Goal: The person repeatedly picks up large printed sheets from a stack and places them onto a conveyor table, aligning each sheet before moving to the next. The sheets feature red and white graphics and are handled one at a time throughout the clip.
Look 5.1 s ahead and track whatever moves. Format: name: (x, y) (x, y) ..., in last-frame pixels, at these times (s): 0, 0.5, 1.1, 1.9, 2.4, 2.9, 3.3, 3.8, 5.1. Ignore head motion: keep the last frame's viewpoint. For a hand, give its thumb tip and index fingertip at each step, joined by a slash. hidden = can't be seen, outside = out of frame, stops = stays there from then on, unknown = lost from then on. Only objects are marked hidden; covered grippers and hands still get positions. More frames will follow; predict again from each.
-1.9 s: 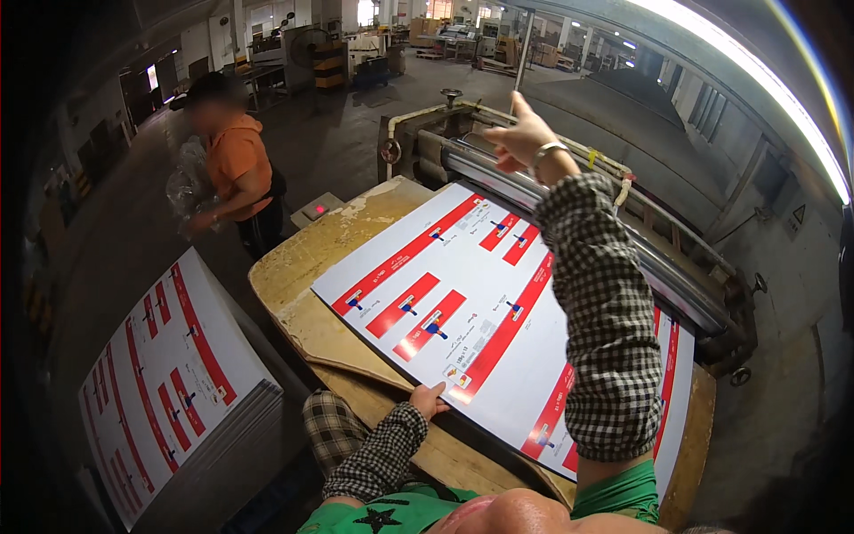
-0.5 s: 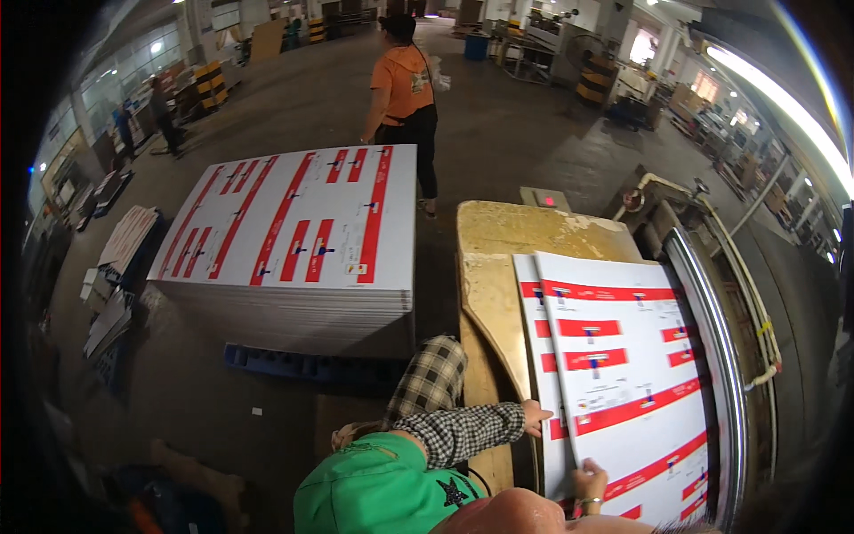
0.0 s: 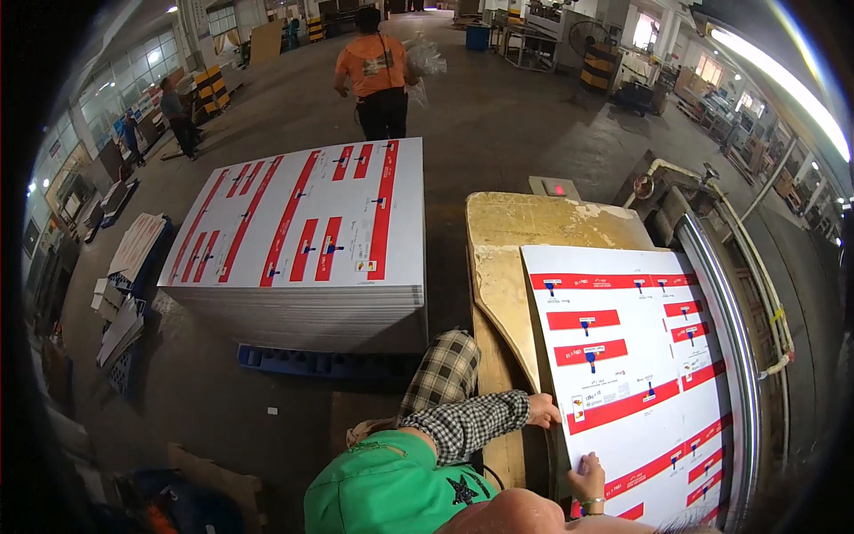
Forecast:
red and white printed sheet: hidden hidden (640, 413) (656, 411) (689, 420) (737, 385) hidden hidden hidden
red and white printed sheet: hidden hidden hidden hidden (591, 415) (666, 428) (666, 426) (713, 402) hidden
red and white printed sheet: hidden hidden hidden hidden hidden hidden hidden (644, 430) (724, 397)
left hand: (560, 418)/(565, 416) (573, 402)/(565, 406) (567, 407)/(566, 407) (540, 418)/(542, 417) (563, 406)/(566, 405) (546, 408)/(548, 410) (560, 403)/(555, 406) (562, 414)/(564, 412) (565, 417)/(565, 418)
right hand: (572, 469)/(587, 457) (569, 474)/(577, 470) (560, 475)/(573, 468) (597, 470)/(595, 473) (607, 448)/(612, 451) (592, 467)/(596, 458) (579, 464)/(585, 456) (563, 464)/(582, 456) (589, 462)/(594, 454)

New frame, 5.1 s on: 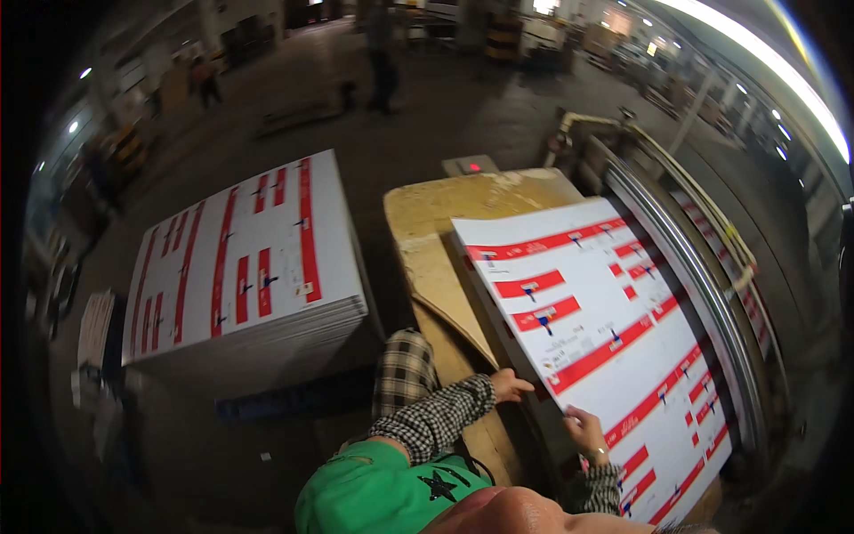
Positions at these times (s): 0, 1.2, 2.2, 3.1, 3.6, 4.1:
red and white printed sheet: (617, 354) (661, 318) hidden hidden hidden hidden
red and white printed sheet: hidden (596, 353) (636, 310) hidden hidden hidden
red and white printed sheet: hidden hidden (570, 352) (603, 317) (658, 317) hidden
red and white printed sheet: hidden hidden hidden (516, 346) (597, 348) (604, 352)
right hand: (565, 419)/(568, 410) (553, 426)/(563, 406) (542, 433)/(569, 394) (575, 407)/(577, 405) (567, 420)/(571, 405) (559, 431)/(563, 419)

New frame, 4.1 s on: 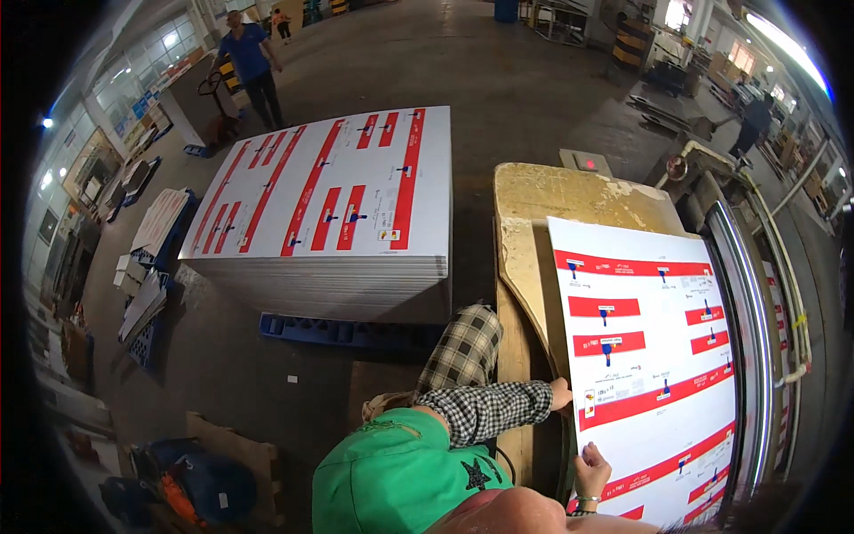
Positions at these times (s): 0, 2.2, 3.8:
left hand: (576, 394)/(570, 392) (560, 421)/(562, 424) (601, 428)/(597, 428)
right hand: (584, 459)/(593, 449) (591, 461)/(597, 453) (577, 452)/(606, 430)

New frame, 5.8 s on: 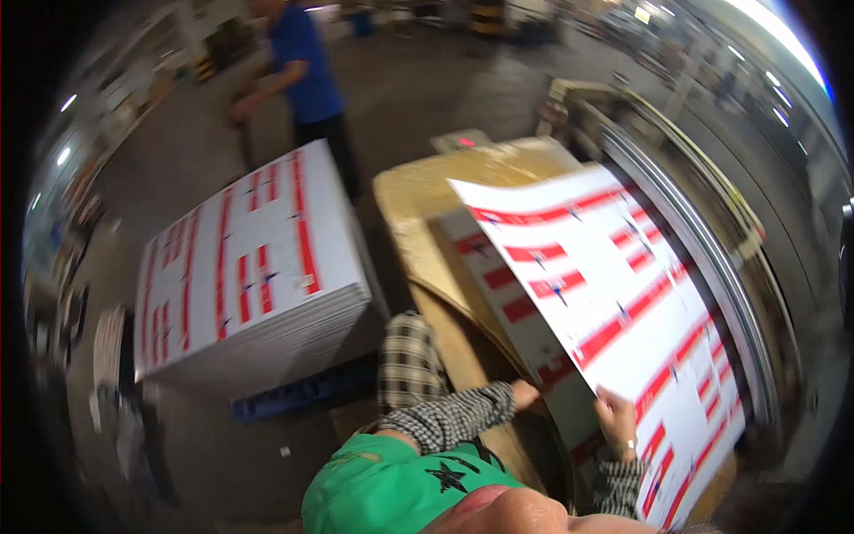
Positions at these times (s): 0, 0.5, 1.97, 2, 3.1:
red and white printed sheet: (634, 327) (651, 338) hidden hidden hidden
red and white printed sheet: (534, 340) (534, 343) (671, 333) (671, 333) hidden
red and white printed sheet: hidden hidden (578, 349) (578, 348) (659, 333)
left hand: (534, 400)/(537, 392) (561, 392)/(565, 391) stops
right hand: (600, 402)/(602, 393) (585, 411)/(592, 400) (564, 412)/(589, 386) (552, 421)/(582, 387) (550, 419)/(578, 387)

